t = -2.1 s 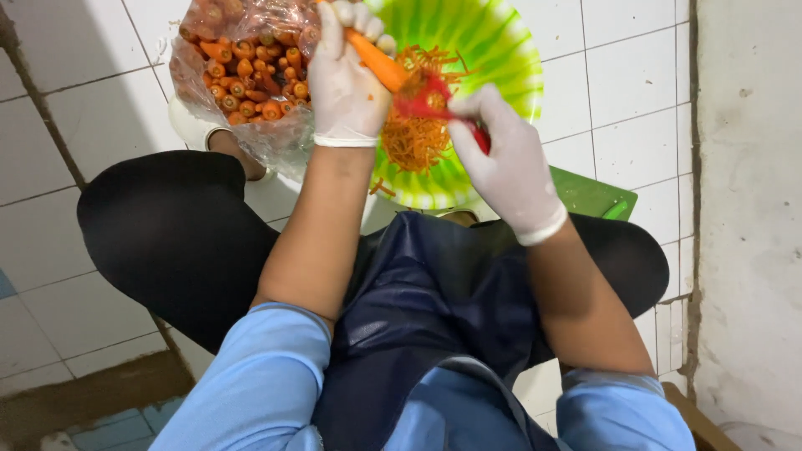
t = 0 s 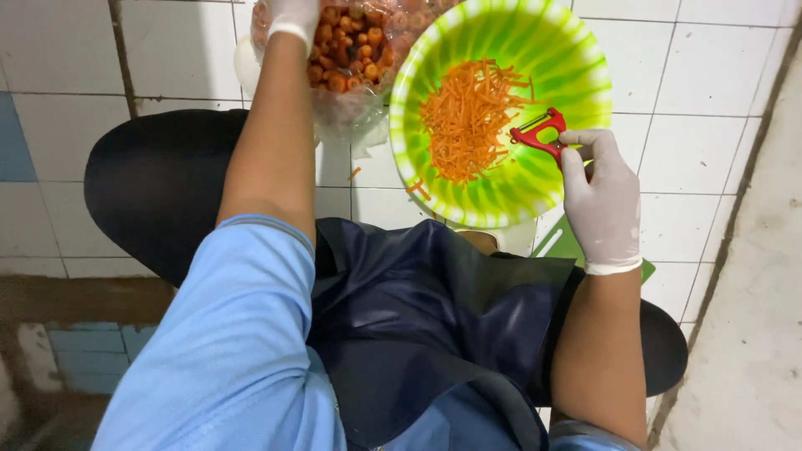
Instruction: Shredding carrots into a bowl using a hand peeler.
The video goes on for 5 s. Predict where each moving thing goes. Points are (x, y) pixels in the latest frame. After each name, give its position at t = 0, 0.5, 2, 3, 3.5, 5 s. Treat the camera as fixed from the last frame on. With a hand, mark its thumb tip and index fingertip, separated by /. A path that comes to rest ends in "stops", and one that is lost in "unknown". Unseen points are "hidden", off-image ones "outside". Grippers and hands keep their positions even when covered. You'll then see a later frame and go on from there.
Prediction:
red hand peeler: (546, 138) (531, 139) (529, 93) (530, 107) (495, 156) (525, 153)
carrot: hidden hidden (484, 42) (479, 66) (463, 47) (475, 42)
left hand: outside (309, 43)/(312, 38) (452, 13)/(484, 14) (464, 13)/(494, 15) (431, 2)/outside outside/(482, 0)
right hand: (570, 152)/(562, 139) (550, 156)/(548, 143) (543, 136)/(549, 100) (535, 141)/(548, 117) (504, 181)/(508, 161) (539, 178)/(543, 163)

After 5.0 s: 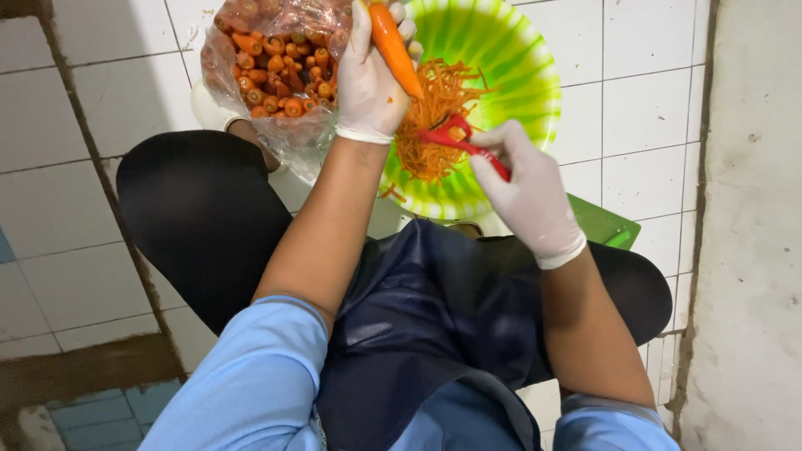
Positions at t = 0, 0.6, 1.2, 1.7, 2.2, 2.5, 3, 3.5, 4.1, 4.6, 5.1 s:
red hand peeler: (461, 143) (441, 84) (461, 99) (463, 153) (441, 111) (468, 136) (454, 111) (472, 115) (440, 89) (465, 81) (475, 112)
carrot: (393, 50) (418, 67) (408, 61) (406, 58) (404, 61) (395, 51) (415, 59) (406, 62) (415, 62) (428, 63) (411, 52)
left hand: (355, 10)/(389, 11) (388, 29)/(414, 21) (377, 22)/(407, 15) (368, 23)/(389, 12) (373, 27)/(388, 17) (352, 14)/(383, 7) (378, 22)/(409, 14) (367, 17)/(403, 14) (379, 24)/(410, 18) (394, 26)/(418, 6) (372, 18)/(403, 8)
right hand: (479, 164)/(480, 148) (451, 116)/(457, 89) (472, 123)/(477, 100) (482, 174)/(483, 162) (451, 141)/(454, 117) (483, 158)/(484, 142) (464, 137)/(468, 113) (487, 139)/(492, 120) (448, 119)/(456, 94) (474, 110)/(482, 85) (487, 136)/(492, 120)

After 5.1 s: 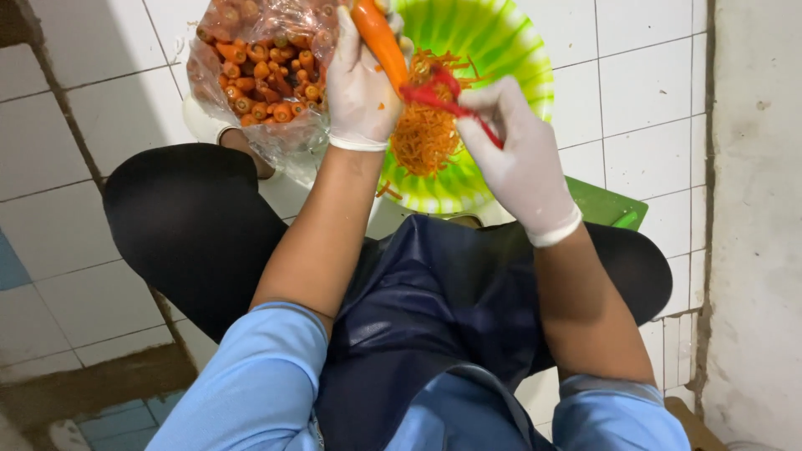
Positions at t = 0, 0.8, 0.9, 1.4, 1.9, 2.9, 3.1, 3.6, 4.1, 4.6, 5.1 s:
red hand peeler: (449, 104) (497, 54) (498, 65) (543, 59) (448, 78) (450, 94) (430, 88) (433, 85) (461, 87) (461, 112) (463, 95)
carrot: (382, 48) (429, 79) (451, 103) (478, 57) (403, 52) (397, 45) stops
left hand: (339, 16)/(369, 4) (410, 33)/(446, 13) (446, 62)/(479, 54) (438, 57)/(467, 42) (380, 28)/(398, 20) (368, 26)/(391, 11) (369, 28)/(392, 12) (375, 29)/(396, 15) (374, 21)/(394, 19) (358, 9)/(382, 5) (367, 14)/(381, 4)
right hand: (463, 128)/(467, 111) (506, 95)/(509, 34) (485, 102)/(492, 49) (518, 72)/(520, 56) (457, 114)/(461, 77) (466, 126)/(464, 96) (448, 127)/(445, 98) (451, 119)/(449, 89) (474, 122)/(477, 92) (476, 141)/(477, 118) (476, 125)/(476, 98)

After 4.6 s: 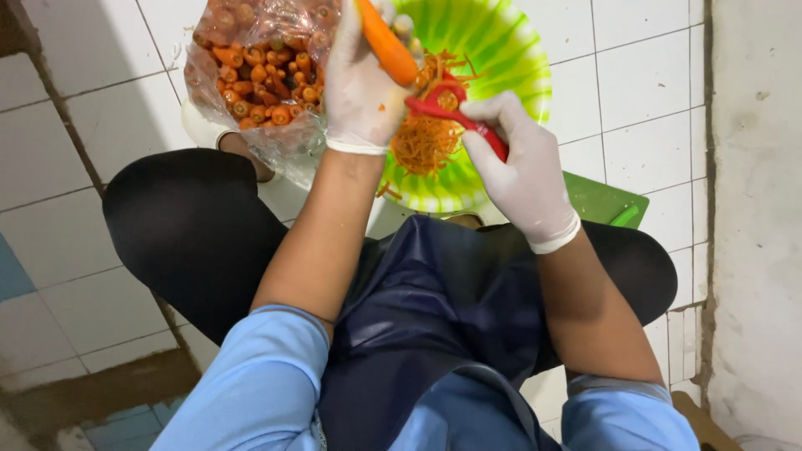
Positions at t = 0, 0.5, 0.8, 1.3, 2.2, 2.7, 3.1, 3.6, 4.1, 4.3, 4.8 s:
red hand peeler: (455, 113) (456, 95) (440, 101) (431, 89) (459, 65) (434, 109) (429, 104) (453, 104) (448, 68) (416, 76) (408, 83)
carrot: (387, 44) (388, 48) (391, 49) (383, 45) (391, 46) (356, 36) (380, 47) (359, 35) (388, 45) (390, 44) (383, 44)
left hand: (347, 11)/(372, 6) (357, 16)/(371, 5) (361, 22)/(379, 12) (357, 18)/(379, 18) (359, 19)/outside (313, 6)/outside (348, 19)/outside (320, 6)/outside (357, 18)/(382, 4) (360, 25)/(384, 8) (352, 21)/(378, 9)
right hand: (471, 141)/(471, 118) (470, 125)/(470, 98) (455, 133)/(455, 106) (448, 119)/(445, 89) (479, 108)/(481, 74) (452, 138)/(449, 115) (444, 133)/(440, 105) (471, 122)/(470, 113) (472, 106)/(465, 74) (431, 109)/(429, 80) (425, 117)/(425, 87)

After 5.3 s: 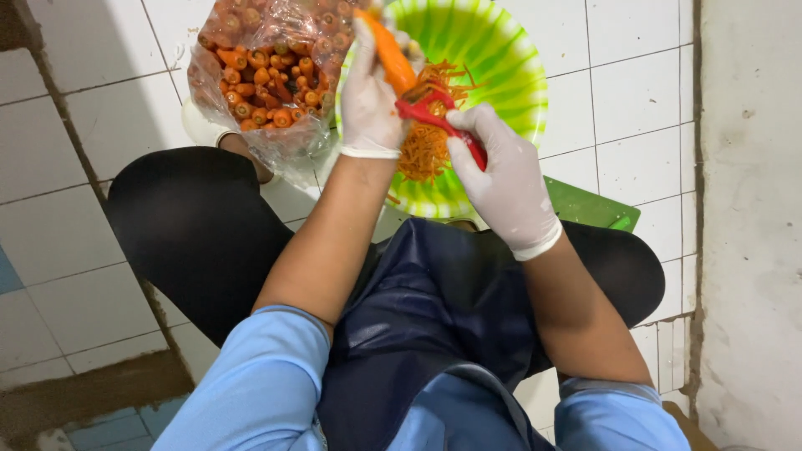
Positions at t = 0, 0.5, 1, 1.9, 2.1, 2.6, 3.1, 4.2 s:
red hand peeler: (440, 119) (431, 91) (429, 91) (438, 81) (432, 102) (433, 101) (431, 96) (450, 135)
left hand: (356, 31)/(378, 14) (378, 29)/(396, 16) (375, 23)/(388, 12) (376, 24)/(395, 4) (369, 21)/(386, 12) (369, 21)/(385, 2) (384, 27)/(393, 7) (350, 19)/outside
right hand: (456, 147)/(453, 124) (443, 121)/(442, 94) (441, 124)/(442, 95) (459, 114)/(459, 87) (447, 132)/(447, 106) (449, 131)/(448, 105) (446, 126)/(443, 98) (466, 157)/(462, 139)

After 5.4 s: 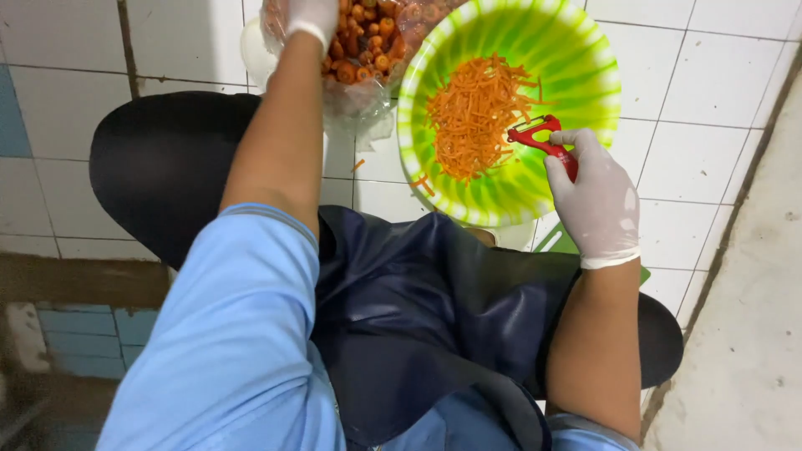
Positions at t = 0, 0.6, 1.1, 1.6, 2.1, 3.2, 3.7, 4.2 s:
red hand peeler: (544, 142) (533, 146) (537, 142) (573, 90) (529, 114) (566, 99) (576, 179) (541, 146)
long thin carrot: hidden hidden hidden (475, 10) (502, 84) (535, 87) (502, 65) (512, 74)
left hand: outside (368, 23)/(357, 0) (370, 13)/outside outside (485, 24)/(517, 26) (528, 25)/(556, 32) outside/(516, 1) (500, 13)/(535, 19)
right hand: (553, 163)/(557, 145) (543, 168)/(546, 146) (546, 165)/(551, 142) (577, 139)/(589, 104) (534, 158)/(547, 127) (565, 143)/(584, 107) (589, 200)/(589, 181) (547, 177)/(556, 153)

